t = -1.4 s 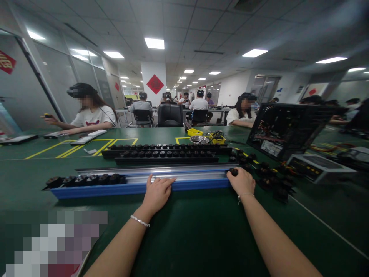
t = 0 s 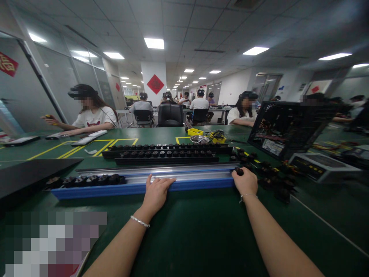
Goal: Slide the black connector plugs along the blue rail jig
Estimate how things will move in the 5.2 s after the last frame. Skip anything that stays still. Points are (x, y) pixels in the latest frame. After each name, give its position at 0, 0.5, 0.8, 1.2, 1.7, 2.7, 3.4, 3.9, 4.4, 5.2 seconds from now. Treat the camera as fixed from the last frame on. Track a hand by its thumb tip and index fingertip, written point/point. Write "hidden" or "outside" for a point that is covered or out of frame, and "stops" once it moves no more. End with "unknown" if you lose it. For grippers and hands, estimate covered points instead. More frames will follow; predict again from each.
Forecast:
black connector plug: (240, 172) (241, 172) (242, 172) (243, 172) (244, 172) (246, 171) (249, 172) (254, 172) (257, 173) (262, 175)
right hand: (235, 171)/(238, 170) (236, 171)/(238, 171) (237, 171)/(238, 171) (238, 171)/(240, 169) (238, 171)/(241, 170) (241, 171)/(243, 169) (243, 171)/(246, 169) (247, 171)/(250, 169) (248, 170)/(253, 170) (254, 170)/(259, 170)

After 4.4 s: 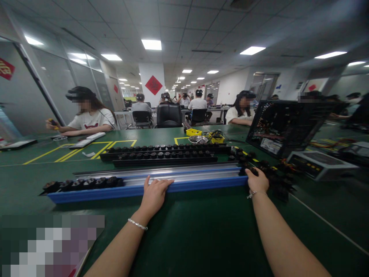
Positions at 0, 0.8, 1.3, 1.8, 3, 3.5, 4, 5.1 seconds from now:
left hand: (166, 186)/(174, 181) (166, 187)/(174, 182) (161, 181)/(164, 176) (128, 179)/(117, 175) (124, 181)/(121, 176) (125, 180)/(123, 176) (124, 182)/(128, 178) (126, 181)/(128, 178)
right hand: (246, 169)/(251, 169) (252, 169)/(257, 169) (265, 179)/(271, 173) (263, 177)/(264, 170) (227, 173)/(224, 169) stops

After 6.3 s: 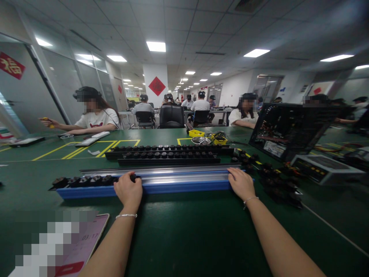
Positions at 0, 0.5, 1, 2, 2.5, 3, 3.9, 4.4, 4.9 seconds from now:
black connector plug: (133, 178) (133, 178) (135, 178) (139, 178) (141, 178) (142, 178) (145, 178) stops
left hand: (136, 178)/(134, 173) (136, 178)/(134, 173) (139, 178)/(137, 173) (141, 178)/(140, 173) (143, 178)/(141, 173) (145, 178)/(143, 173) (148, 178)/(144, 172) (150, 178)/(143, 173) (152, 177)/(145, 173)

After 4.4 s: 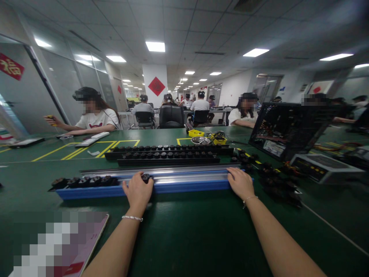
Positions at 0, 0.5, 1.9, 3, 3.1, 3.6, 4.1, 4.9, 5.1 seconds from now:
black connector plug: (146, 178) (147, 178) (152, 178) (155, 178) (155, 178) (157, 178) stops
left hand: (149, 178)/(143, 173) (151, 177)/(144, 173) (155, 178)/(149, 173) (157, 178)/(151, 174) (157, 178)/(151, 174) (158, 178)/(152, 174) (158, 179)/(153, 174) stops

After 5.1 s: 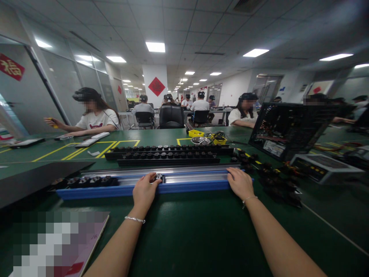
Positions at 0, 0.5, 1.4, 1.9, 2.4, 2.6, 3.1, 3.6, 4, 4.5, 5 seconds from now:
black connector plug: (160, 178) (161, 179) (162, 179) (164, 179) (165, 179) (165, 179) (166, 179) (167, 179) stops
left hand: (158, 180)/(156, 174) (159, 180)/(156, 174) (162, 180)/(157, 179) (161, 178)/(158, 179) (160, 177)/(160, 180) (161, 177)/(160, 181) (161, 177)/(161, 182) (162, 178)/(162, 183) (163, 178)/(163, 183) (164, 179)/(165, 183) (165, 179)/(166, 182)

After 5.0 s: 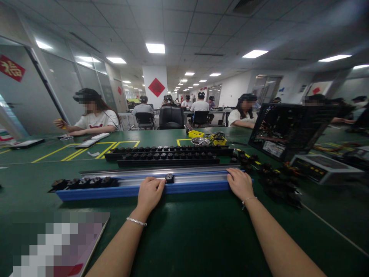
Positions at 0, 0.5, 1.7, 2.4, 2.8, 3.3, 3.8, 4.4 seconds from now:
black connector plug: (170, 178) (171, 178) (173, 179) (175, 178) (176, 178) (177, 178) stops
left hand: (164, 180)/(165, 183) (165, 180)/(166, 182) (168, 182)/(170, 181) (170, 185)/(172, 181) (171, 186)/(173, 181) (173, 187)/(174, 181) (175, 188)/(175, 180) (176, 191)/(177, 180)
right hand: (229, 175)/(226, 171) (229, 174)/(226, 171) (229, 174)/(226, 171) (229, 174)/(226, 171) (228, 173)/(226, 171) (216, 176)/(213, 171) (188, 184)/(187, 175) (181, 182)/(182, 177)

